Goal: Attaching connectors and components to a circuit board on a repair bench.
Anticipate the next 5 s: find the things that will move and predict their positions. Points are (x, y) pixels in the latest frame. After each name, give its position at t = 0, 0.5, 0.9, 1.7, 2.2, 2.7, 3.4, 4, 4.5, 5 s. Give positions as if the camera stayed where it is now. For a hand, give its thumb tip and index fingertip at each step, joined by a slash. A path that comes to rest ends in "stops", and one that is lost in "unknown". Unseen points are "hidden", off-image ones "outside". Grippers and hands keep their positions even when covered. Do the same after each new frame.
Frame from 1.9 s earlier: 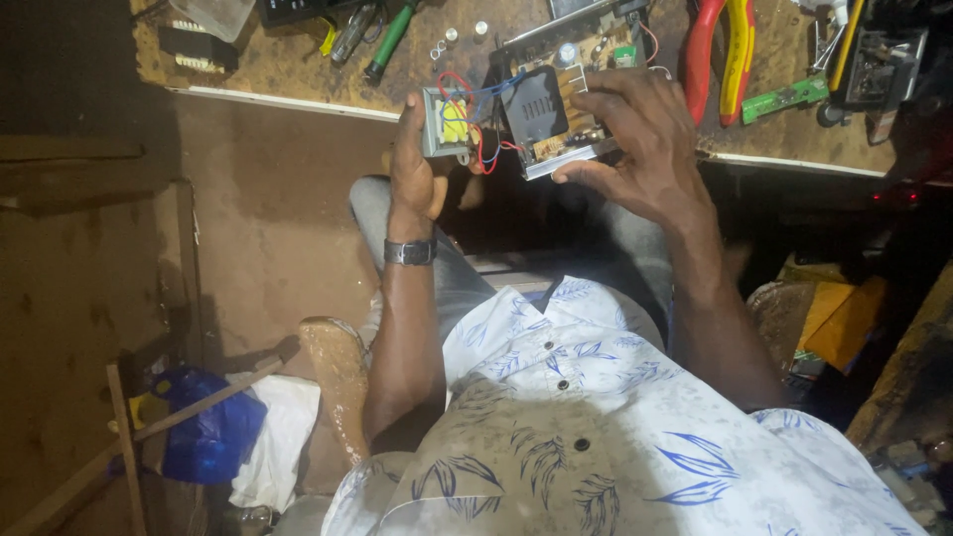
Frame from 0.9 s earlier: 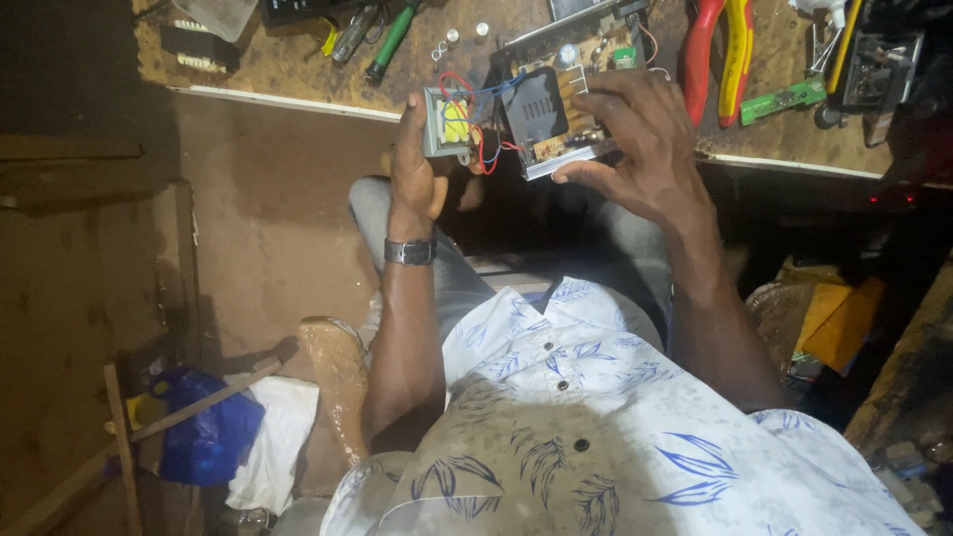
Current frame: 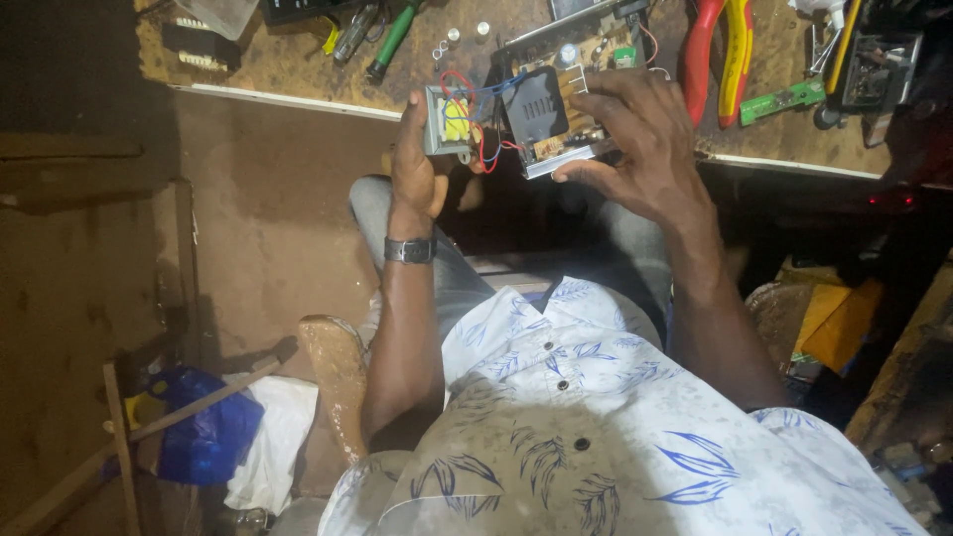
small grey transformer with yellow winding and red and blue wires: (451, 121) (451, 117) (449, 119) (448, 118) (450, 120) (446, 120) (427, 123) stops
left hand: (411, 97)/(465, 101) (412, 99)/(446, 88) (412, 97)/(450, 88) (414, 95)/(455, 87) (415, 94)/(455, 91) (411, 91)/(458, 84) (393, 94)/(446, 94) (393, 92)/(451, 126) (391, 90)/(458, 101) (391, 92)/(450, 110)
right hand: (559, 183)/(577, 102) (555, 161)/(569, 130) (528, 179)/(543, 156) (528, 176)/(544, 159) (528, 178)/(542, 158) (521, 175)/(538, 152) (456, 229)/(459, 190) (479, 200)/(488, 158) (495, 196)/(497, 178) (466, 211)/(463, 175)

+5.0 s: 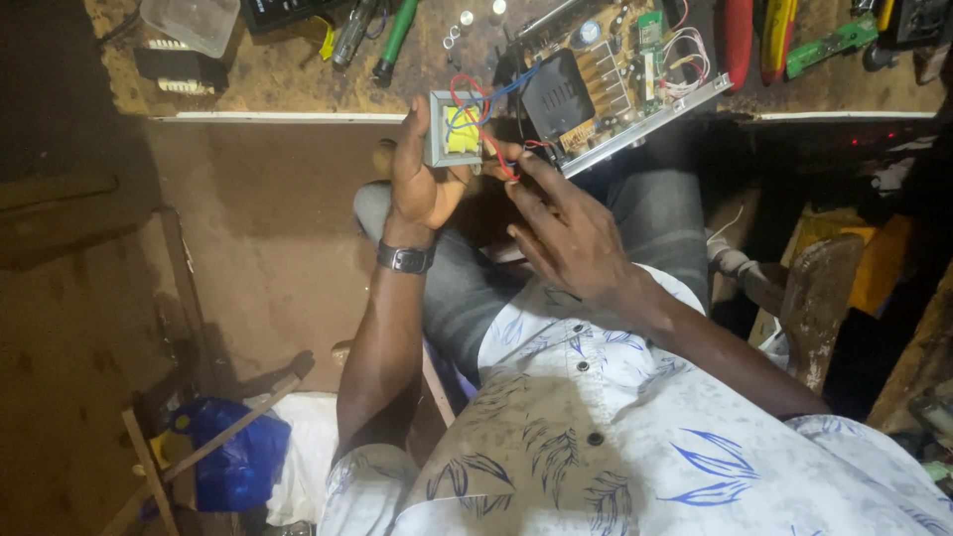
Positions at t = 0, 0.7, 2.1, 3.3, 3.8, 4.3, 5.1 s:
left hand: (415, 101)/(480, 111) (417, 104)/(489, 131) (417, 106)/(493, 92) stops
right hand: (513, 222)/(509, 185) (536, 222)/(542, 204) (578, 169)/(584, 139) stops

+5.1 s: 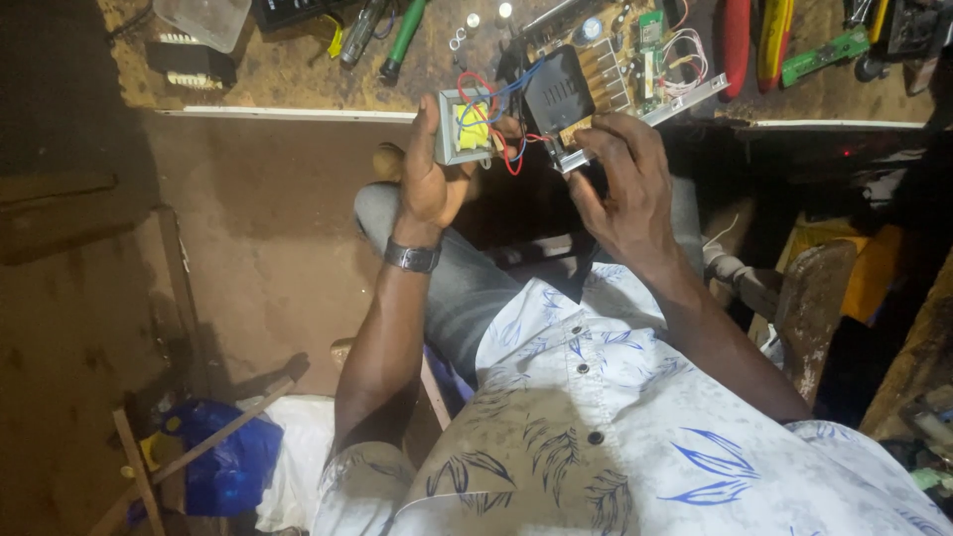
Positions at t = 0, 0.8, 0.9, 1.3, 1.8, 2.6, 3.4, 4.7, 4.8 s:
small grey transformer with yellow winding and red and blue wires: (466, 127) (466, 125) (466, 124) (463, 120) (470, 127) (469, 129) (467, 190) (459, 131) (462, 126)
left hand: (425, 100)/(495, 95) (423, 100)/(492, 97) (425, 100)/(492, 97) (422, 100)/(478, 77) (430, 111)/(487, 90) (424, 112)/(486, 88) (426, 177)/(487, 149) (414, 112)/(480, 106) (424, 112)/(475, 99)
right hand: (575, 169)/(581, 138) (575, 169)/(579, 138) (574, 167)/(581, 139) (576, 172)/(582, 146) (579, 172)/(580, 152) (571, 187)/(568, 153) (563, 230)/(566, 196) (539, 157)/(555, 151) (545, 168)/(551, 157)

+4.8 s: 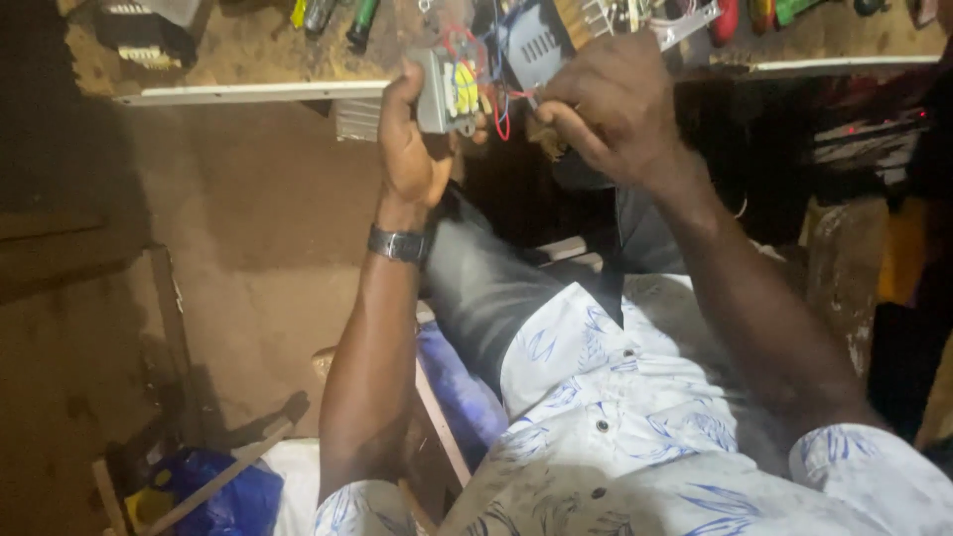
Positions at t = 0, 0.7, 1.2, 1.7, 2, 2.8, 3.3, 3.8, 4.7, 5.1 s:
left hand: (409, 72)/(463, 62) (415, 60)/(461, 30) (417, 55)/(462, 38) (419, 55)/(461, 28) (406, 60)/(469, 47) (434, 63)/(461, 30) stops
right hand: (544, 109)/(549, 105) (553, 97)/(564, 102) (549, 94)/(558, 98) (548, 95)/(555, 93) outside (550, 11)/outside (538, 9)/outside (550, 18)/outside (542, 16)/outside (534, 21)/outside

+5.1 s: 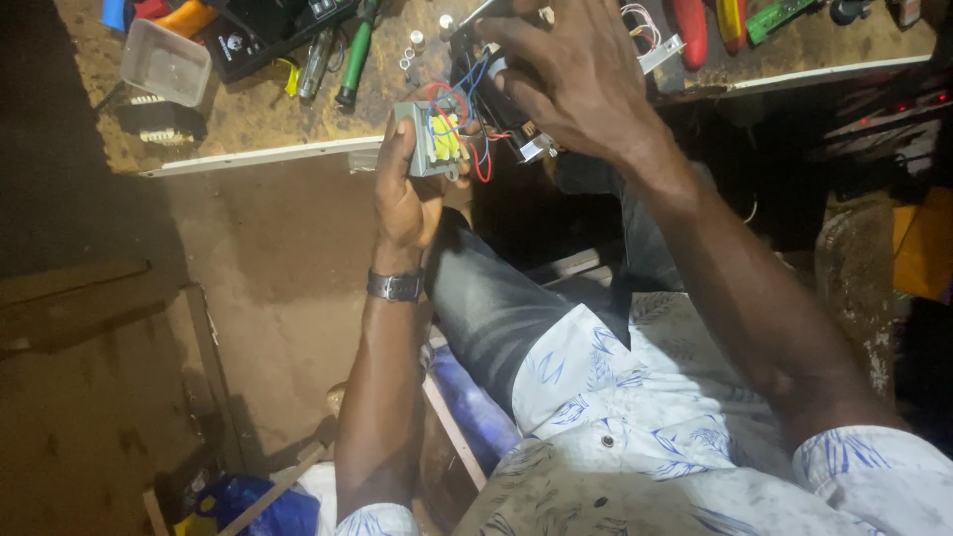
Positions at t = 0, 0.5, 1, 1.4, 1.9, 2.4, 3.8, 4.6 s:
right hand: (502, 75)/(490, 26) (503, 68)/(498, 49) (508, 75)/(516, 65) (504, 72)/(501, 26) (505, 69)/(503, 46) (508, 74)/(505, 35) (506, 79)/(484, 51) (539, 73)/(512, 70)

